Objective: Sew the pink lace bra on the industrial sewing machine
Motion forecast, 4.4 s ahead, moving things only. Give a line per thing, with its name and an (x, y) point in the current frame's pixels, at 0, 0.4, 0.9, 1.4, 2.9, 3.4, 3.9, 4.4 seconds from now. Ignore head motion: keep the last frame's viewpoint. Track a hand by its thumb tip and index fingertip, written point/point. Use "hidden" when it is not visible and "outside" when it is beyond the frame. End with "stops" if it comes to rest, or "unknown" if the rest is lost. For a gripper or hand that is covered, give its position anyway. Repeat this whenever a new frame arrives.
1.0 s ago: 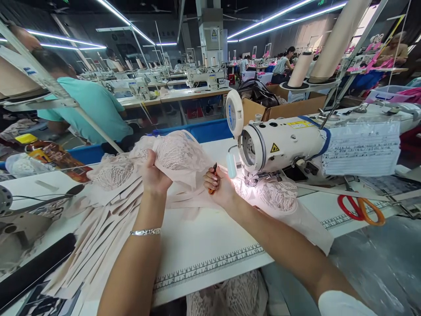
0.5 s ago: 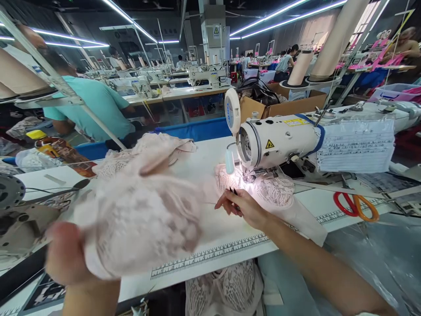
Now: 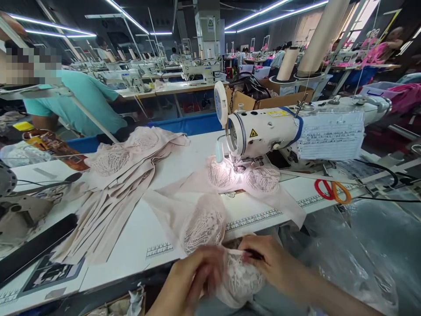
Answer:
pink lace bra: (220, 250) outside outside outside (265, 287) (255, 294) (249, 281) (249, 278)
black thread snips: (253, 255) (294, 287) (291, 266) (284, 247) (289, 291) (305, 287) (298, 270) (298, 263)
left hand: (212, 273)/(231, 262) outside (227, 293)/(211, 297) (215, 260)/(209, 272) (251, 281)/(252, 282) (232, 268)/(228, 266) (221, 263)/(219, 265) (220, 262)/(218, 263)
right hand: (239, 257)/(245, 265) outside (279, 281)/(289, 286) (275, 255)/(283, 263) (277, 271)/(267, 274) (290, 301)/(293, 310) (278, 271)/(280, 273) (278, 257)/(288, 268)

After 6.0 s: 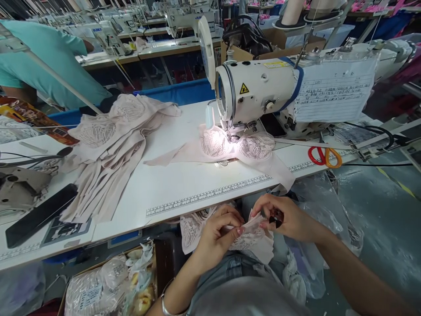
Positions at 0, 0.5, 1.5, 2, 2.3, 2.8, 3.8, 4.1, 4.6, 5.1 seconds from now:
pink lace bra: (253, 239) (253, 241) (256, 231) (257, 239) (258, 236) (257, 239) (266, 262) (217, 239) (236, 221) (211, 210)
black thread snips: (275, 219) (270, 221) (274, 210) hidden hidden hidden hidden hidden (256, 211) (259, 136)
left hand: (244, 227)/(242, 236) (245, 228)/(243, 238) (241, 225)/(238, 238) (251, 218)/(250, 224) (250, 217)/(251, 224) (254, 221)/(251, 230) (259, 261)/(260, 250) (194, 230)/(186, 246) (227, 208)/(229, 209) (224, 158)/(225, 161)
right hand: (258, 225)/(255, 217) (255, 233)/(257, 226) (255, 209)/(265, 210) (253, 211)/(257, 218) (255, 209)/(254, 219) (249, 213)/(251, 212) (304, 273)/(305, 262) (252, 223)/(265, 232) (252, 193)/(246, 197) (247, 136)/(248, 139)

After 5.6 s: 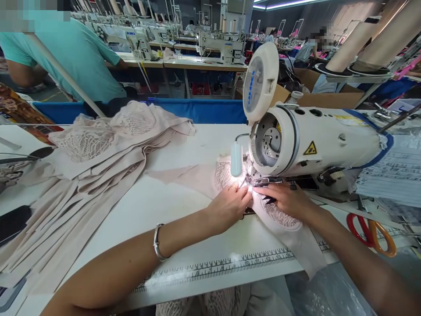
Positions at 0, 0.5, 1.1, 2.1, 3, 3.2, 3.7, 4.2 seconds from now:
pink lace bra: (253, 197) (249, 197) (250, 193) (253, 203) (253, 207) (248, 209) (238, 207) (238, 199)
black thread snips: (268, 199) (266, 197) (263, 194) (264, 202) (268, 205) (269, 208) stops
left hand: (239, 202)/(245, 199) (235, 189)/(243, 192) (235, 188)/(243, 188) (240, 198)/(251, 194) (251, 205)/(249, 208) (249, 201)/(250, 202) (242, 195)/(240, 200) (244, 196)/(245, 197)

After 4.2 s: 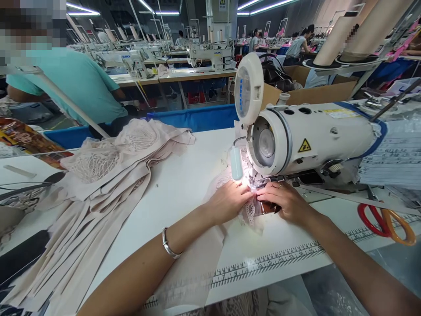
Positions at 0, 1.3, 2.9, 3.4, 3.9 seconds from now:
pink lace bra: (242, 202) (230, 185) (219, 168) (226, 156) (226, 156)
black thread snips: (275, 208) (277, 208) (269, 202) (292, 237) (321, 309)
left hand: (249, 198)/(251, 199) (250, 205)/(257, 202) (235, 188)/(235, 177) unknown
right hand: (273, 198)/(258, 200) (272, 198)/(263, 205) (280, 202)/(267, 204) (302, 229)/(280, 225) (278, 297)/outside

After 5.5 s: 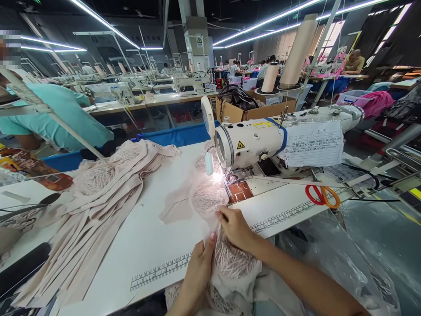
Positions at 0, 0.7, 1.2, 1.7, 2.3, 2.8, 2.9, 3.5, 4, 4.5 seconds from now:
pink lace bra: (217, 228) (211, 244) (231, 233) (246, 213) (241, 215) stops
black thread snips: (222, 216) (222, 241) (243, 226) (246, 195) (239, 188) (236, 194) stops
right hand: (216, 218)/(220, 224) (210, 242)/(224, 251) (240, 226)/(240, 234) (247, 190)/(244, 192) (235, 189)/(239, 191) (237, 191)/(234, 191) (237, 190)/(233, 193) (238, 191)/(229, 187) (240, 192)/(229, 186) (241, 193)/(229, 186)

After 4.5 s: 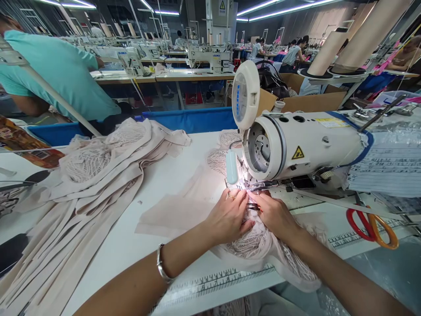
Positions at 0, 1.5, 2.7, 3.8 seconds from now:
pink lace bra: (264, 237) (256, 226) (257, 219) (257, 213)
black thread snips: (253, 206) (261, 204) (263, 207) (270, 203)
left hand: (254, 221)/(250, 197) (249, 219)/(246, 209) (255, 227)/(249, 207) (255, 222)/(250, 205)
right hand: (264, 205)/(248, 192) (267, 205)/(258, 203) (272, 207)/(250, 196) (267, 204)/(262, 197)

